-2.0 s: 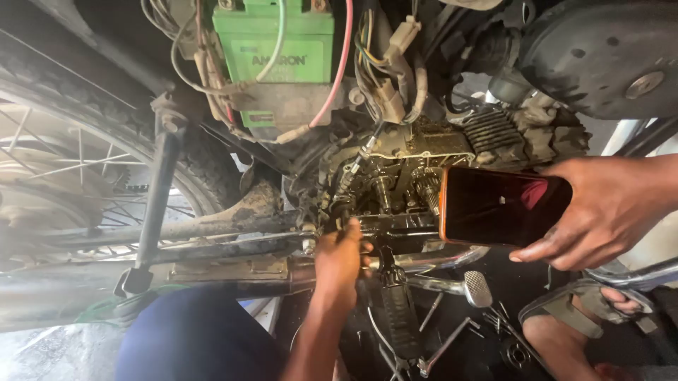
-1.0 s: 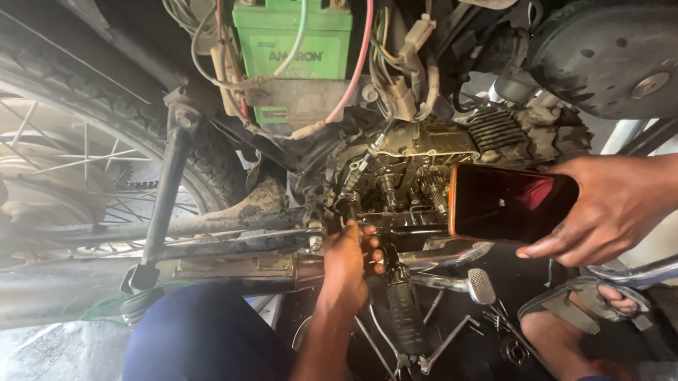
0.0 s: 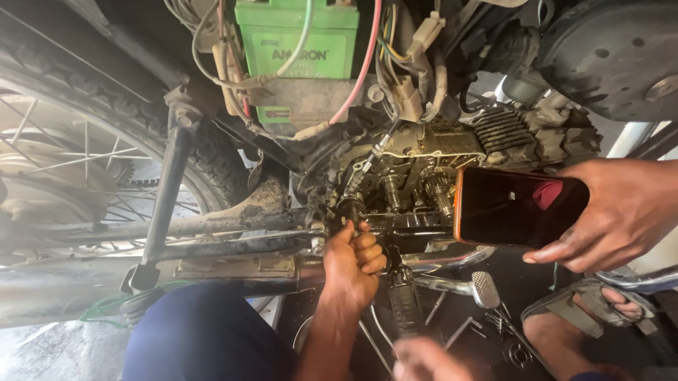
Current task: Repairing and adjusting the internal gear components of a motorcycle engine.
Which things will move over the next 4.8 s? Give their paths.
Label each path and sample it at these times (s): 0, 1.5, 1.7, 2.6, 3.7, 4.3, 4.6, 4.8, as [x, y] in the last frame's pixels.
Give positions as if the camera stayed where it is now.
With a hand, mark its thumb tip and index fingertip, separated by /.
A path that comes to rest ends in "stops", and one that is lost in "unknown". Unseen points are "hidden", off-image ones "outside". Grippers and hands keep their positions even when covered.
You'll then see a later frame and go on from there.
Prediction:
left hand: [348, 221]/[362, 229] [352, 225]/[364, 241] [355, 230]/[365, 232] [329, 262]/[342, 280] [323, 259]/[335, 270] [334, 234]/[340, 221] stops
right hand: [480, 303]/[472, 315] [371, 223]/[369, 218] [352, 216]/[351, 226] [358, 222]/[346, 223] [351, 217]/[342, 228] [345, 223]/[361, 233] [352, 219]/[349, 228] [361, 220]/[351, 226]

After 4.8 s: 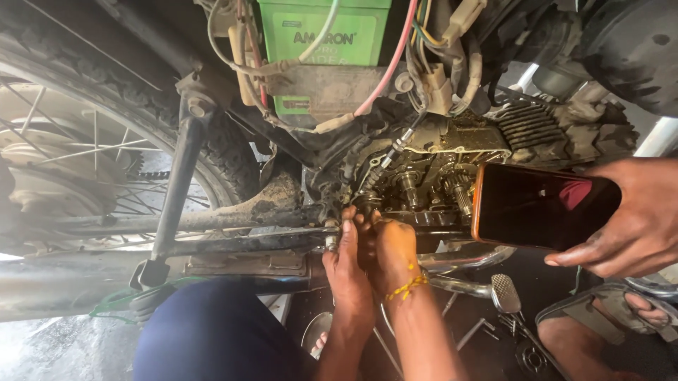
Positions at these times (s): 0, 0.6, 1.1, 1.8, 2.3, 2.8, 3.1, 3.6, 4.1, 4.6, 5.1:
right hand: [376, 214]/[366, 220] [372, 208]/[360, 220] [370, 210]/[359, 217] [371, 214]/[358, 215] [373, 217]/[362, 215] [372, 220]/[362, 214] [373, 213]/[360, 215] [367, 216]/[372, 217] [369, 203]/[369, 202] [378, 192]/[376, 205] [378, 192]/[373, 201]

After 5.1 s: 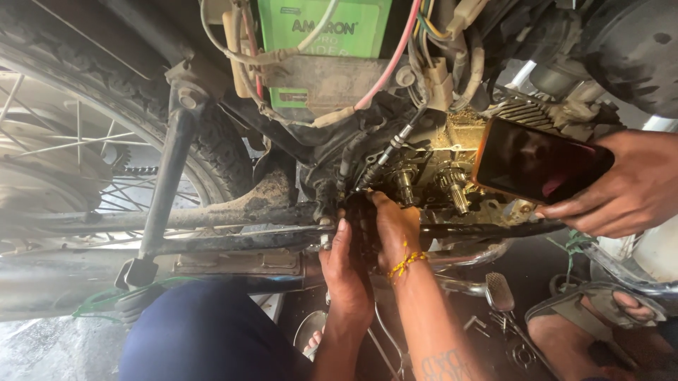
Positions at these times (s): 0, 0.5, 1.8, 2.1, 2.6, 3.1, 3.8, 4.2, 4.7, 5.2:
dark metal kick-starter shaft assembly: [359, 206] [359, 206] [359, 205] [361, 205] [361, 205] [361, 207] [361, 200] [360, 199] [359, 227] [353, 207]
left hand: [342, 226]/[352, 208] [343, 215]/[356, 208] [352, 217]/[342, 211] [350, 227]/[335, 213] [343, 236]/[332, 220] [342, 235]/[336, 217] [348, 230]/[338, 203] [355, 232]/[353, 208] [369, 227]/[372, 225] [363, 215]/[356, 216]
right hand: [375, 192]/[370, 201] [374, 192]/[365, 201] [369, 197]/[366, 218] [372, 198]/[368, 222] [372, 197]/[365, 221] [371, 198]/[364, 223] [375, 199]/[372, 225] [374, 197]/[373, 222] [480, 295]/[476, 280] [555, 347]/[546, 343]

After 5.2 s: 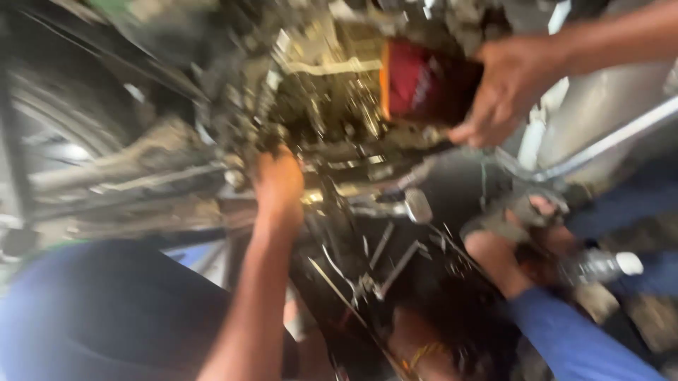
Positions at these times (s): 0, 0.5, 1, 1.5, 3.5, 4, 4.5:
long screwdriver with orange handle: [350, 309] [350, 309] [438, 254] [363, 231] [344, 250] [433, 231] [354, 256]
dark metal kick-starter shaft assembly: [271, 141] [279, 144] [283, 143] [285, 141] [284, 148] stops
left hand: [282, 147]/[277, 152] [285, 154]/[294, 158] [284, 154]/[296, 156] [282, 151]/[294, 155] [270, 149]/[294, 166] stops
right hand: [468, 237]/[462, 236] [456, 75]/[452, 118] [462, 102]/[451, 131] [460, 87]/[457, 123] [354, 262]/[346, 280] [447, 227]/[435, 233] [362, 288]/[356, 265]

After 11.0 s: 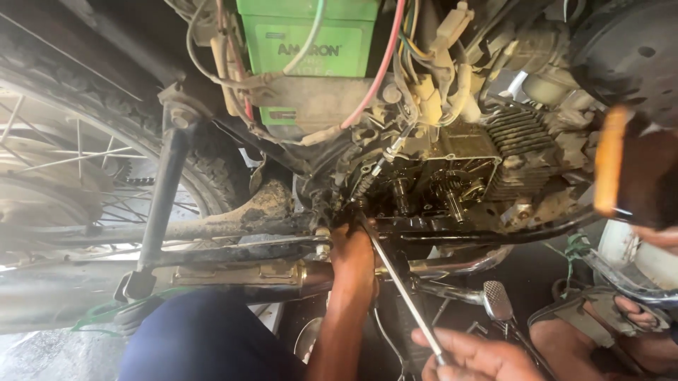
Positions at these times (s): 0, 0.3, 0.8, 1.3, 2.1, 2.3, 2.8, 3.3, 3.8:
long screwdriver with orange handle: hidden [421, 304] [421, 309] [410, 313] [398, 310] [395, 312] [392, 315] [385, 315] [388, 309]
left hand: [361, 220]/[370, 223] [361, 220]/[371, 223] [340, 223]/[365, 222] [341, 219]/[371, 223] [342, 220]/[372, 226] [339, 220]/[372, 226] [354, 221]/[372, 225] [347, 220]/[373, 225] [343, 217]/[371, 224]

